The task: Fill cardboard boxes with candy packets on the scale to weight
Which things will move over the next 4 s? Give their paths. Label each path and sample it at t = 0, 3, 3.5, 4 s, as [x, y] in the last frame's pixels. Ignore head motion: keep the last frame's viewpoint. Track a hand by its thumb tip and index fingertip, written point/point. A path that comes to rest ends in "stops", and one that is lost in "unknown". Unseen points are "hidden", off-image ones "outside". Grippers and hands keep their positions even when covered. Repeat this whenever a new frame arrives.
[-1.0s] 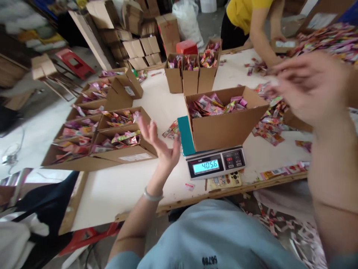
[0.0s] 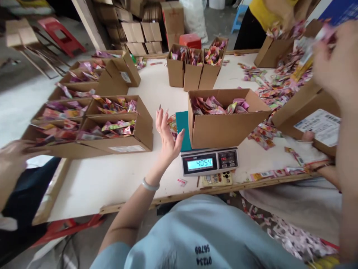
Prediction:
green and pink candy packet: hidden hidden [265, 81] [228, 89]
left hand: [182, 133]/[166, 111] [144, 123]/[131, 118] unknown
right hand: [310, 43]/[308, 45] [250, 109]/[251, 111] [274, 89]/[268, 86] [284, 88]/[275, 87]

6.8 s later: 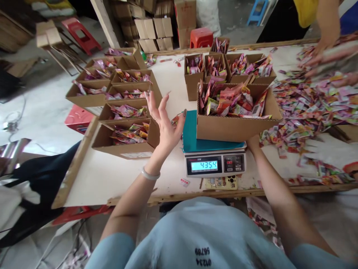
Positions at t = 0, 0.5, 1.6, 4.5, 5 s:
open cardboard candy box: [194, 75] [194, 75] [194, 75] [189, 79] [183, 79]
left hand: [184, 116]/[169, 95] [187, 111]/[179, 88] [202, 114]/[175, 88] [156, 134]/[140, 121] [171, 90]/[176, 90]
right hand: [239, 130]/[241, 127] [307, 84]/[308, 83] [193, 88]/[202, 84] [183, 78]/[186, 74] [185, 57]/[191, 65]

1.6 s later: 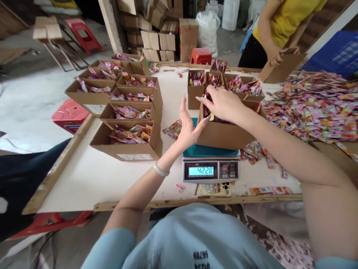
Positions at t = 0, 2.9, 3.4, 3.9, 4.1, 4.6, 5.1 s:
open cardboard candy box: [196, 86] [192, 91] [187, 90] [214, 121] [218, 121] [218, 121] [213, 119]
left hand: [206, 121]/[184, 96] [162, 135]/[150, 122] [175, 98]/[179, 98] [195, 134]/[195, 131] [185, 112]/[182, 99] [187, 100]/[180, 83] [189, 95]/[191, 95]
right hand: [199, 98]/[206, 96] [187, 89]/[190, 85] [193, 72]/[197, 79] [227, 136]/[223, 129] [241, 141]/[247, 114] [248, 135]/[257, 130] [236, 126]/[243, 102]

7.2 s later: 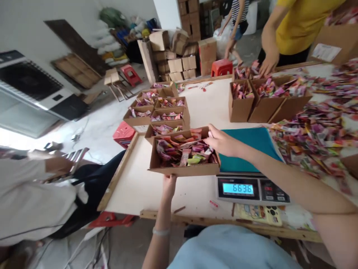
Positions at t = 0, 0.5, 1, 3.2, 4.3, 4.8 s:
open cardboard candy box: [185, 152] [179, 158] [169, 154] hidden hidden hidden
open cardboard candy box: [292, 99] [292, 99] [292, 99] [249, 131] [249, 142] [249, 142]
left hand: [179, 167]/[177, 168] [168, 169]/[156, 167] [197, 166]/[193, 161] [211, 138]/[214, 136] [196, 156]/[193, 153] [190, 159]/[190, 156]
right hand: [204, 140]/[202, 136] [192, 147]/[188, 132] [302, 108]/[312, 94] unknown

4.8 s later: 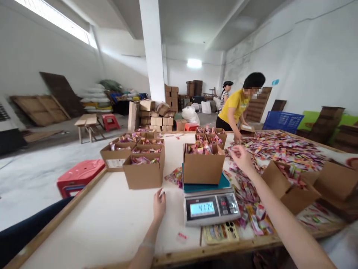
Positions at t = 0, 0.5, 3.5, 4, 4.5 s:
open cardboard candy box: hidden hidden [187, 148] [201, 163] [207, 161]
small pink candy packet: [229, 150] [208, 145] hidden hidden hidden
left hand: [164, 191]/[164, 190] [163, 187]/[163, 183] [178, 148]/[182, 149] [190, 167]/[188, 164] [184, 138]/[182, 135]
right hand: [226, 154]/[227, 151] [209, 146]/[208, 147] [183, 139]/[184, 138] [209, 169]/[207, 168] unknown

